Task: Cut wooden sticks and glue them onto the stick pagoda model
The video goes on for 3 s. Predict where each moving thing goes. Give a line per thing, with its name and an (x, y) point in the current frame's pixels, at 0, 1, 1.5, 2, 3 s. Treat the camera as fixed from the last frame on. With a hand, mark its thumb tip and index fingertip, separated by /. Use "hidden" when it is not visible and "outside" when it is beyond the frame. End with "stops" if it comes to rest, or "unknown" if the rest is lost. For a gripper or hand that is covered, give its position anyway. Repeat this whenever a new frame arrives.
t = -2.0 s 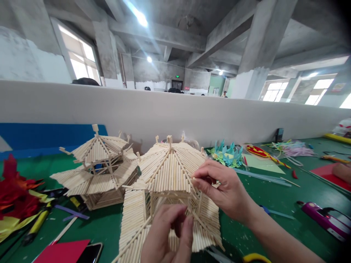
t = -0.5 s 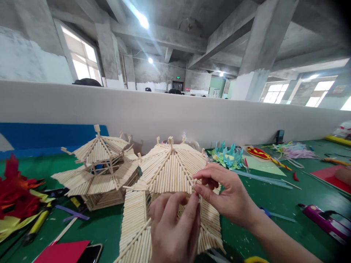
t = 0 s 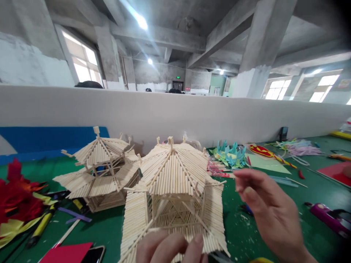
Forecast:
large wooden stick pagoda model: (173, 199) (173, 199) (173, 199) (171, 203) (161, 200)
right hand: (240, 190)/(235, 176) outside unknown

